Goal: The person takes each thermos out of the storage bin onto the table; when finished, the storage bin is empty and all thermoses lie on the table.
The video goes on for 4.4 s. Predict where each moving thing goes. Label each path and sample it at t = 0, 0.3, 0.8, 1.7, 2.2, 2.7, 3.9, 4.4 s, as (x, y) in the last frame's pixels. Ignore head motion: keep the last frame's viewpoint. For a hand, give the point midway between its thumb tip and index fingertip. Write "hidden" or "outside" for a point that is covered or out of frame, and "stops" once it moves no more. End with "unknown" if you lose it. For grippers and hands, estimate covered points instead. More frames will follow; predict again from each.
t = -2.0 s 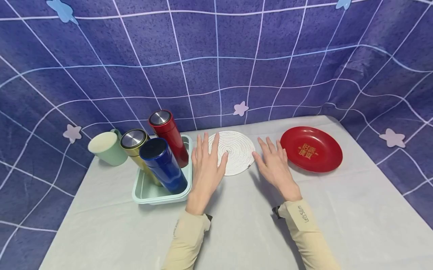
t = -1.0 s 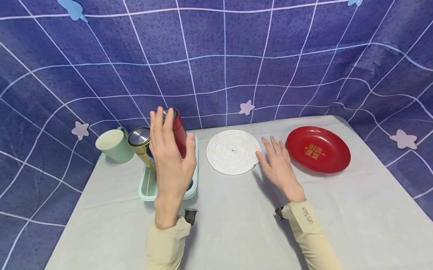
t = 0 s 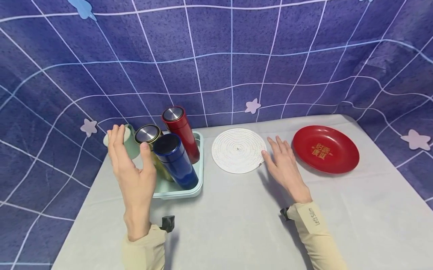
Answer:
left hand: (130, 134) (123, 140) (126, 150) (140, 170) (145, 178) (147, 181) stops

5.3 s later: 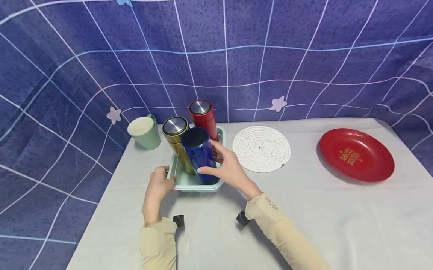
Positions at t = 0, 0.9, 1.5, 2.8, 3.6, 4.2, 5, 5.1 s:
blue thermos: (200, 155) (206, 150) (229, 141) (307, 152) (334, 156) stops
right hand: (197, 155) (202, 151) (225, 143) (304, 150) (329, 154) (328, 154) (358, 158) (356, 159)

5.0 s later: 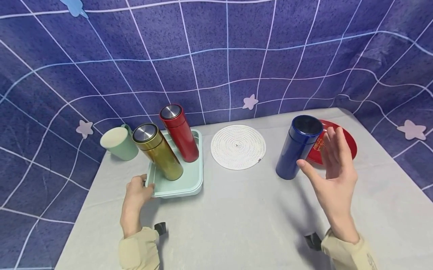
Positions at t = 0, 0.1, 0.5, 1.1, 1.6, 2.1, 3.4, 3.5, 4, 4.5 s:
right hand: (313, 147) (310, 148) (281, 143) (242, 134) (222, 132) (207, 131) (179, 128) (178, 128) (174, 131) (173, 129)

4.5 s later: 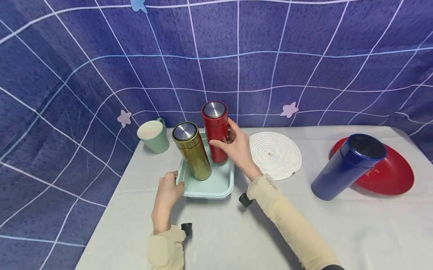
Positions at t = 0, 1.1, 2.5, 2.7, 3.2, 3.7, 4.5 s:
red thermos: (216, 132) (247, 132) (294, 170) stops
right hand: (211, 130) (241, 133) (288, 170) (288, 172) (288, 171) (298, 177) (294, 201)

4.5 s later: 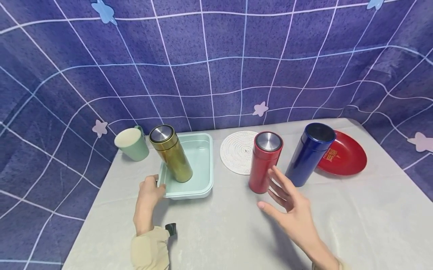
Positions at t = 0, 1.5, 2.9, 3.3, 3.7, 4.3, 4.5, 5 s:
gold thermos: (171, 153) (171, 153) (171, 152) (171, 153) (172, 152) (178, 148) (184, 146) (208, 149)
right hand: (262, 187) (198, 156) (166, 146) (163, 146) (164, 147) (171, 146) (177, 148) (202, 153)

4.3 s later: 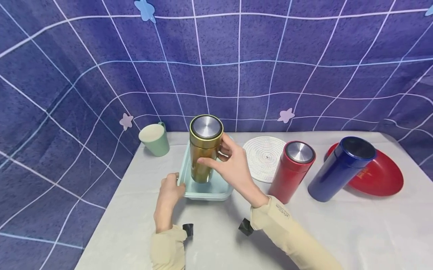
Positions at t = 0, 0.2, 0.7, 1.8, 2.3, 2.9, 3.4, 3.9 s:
gold thermos: (205, 149) (212, 148) (239, 153) (257, 178) stops
right hand: (199, 146) (206, 149) (233, 157) (251, 177) (250, 176) (250, 171) (255, 174) (263, 185)

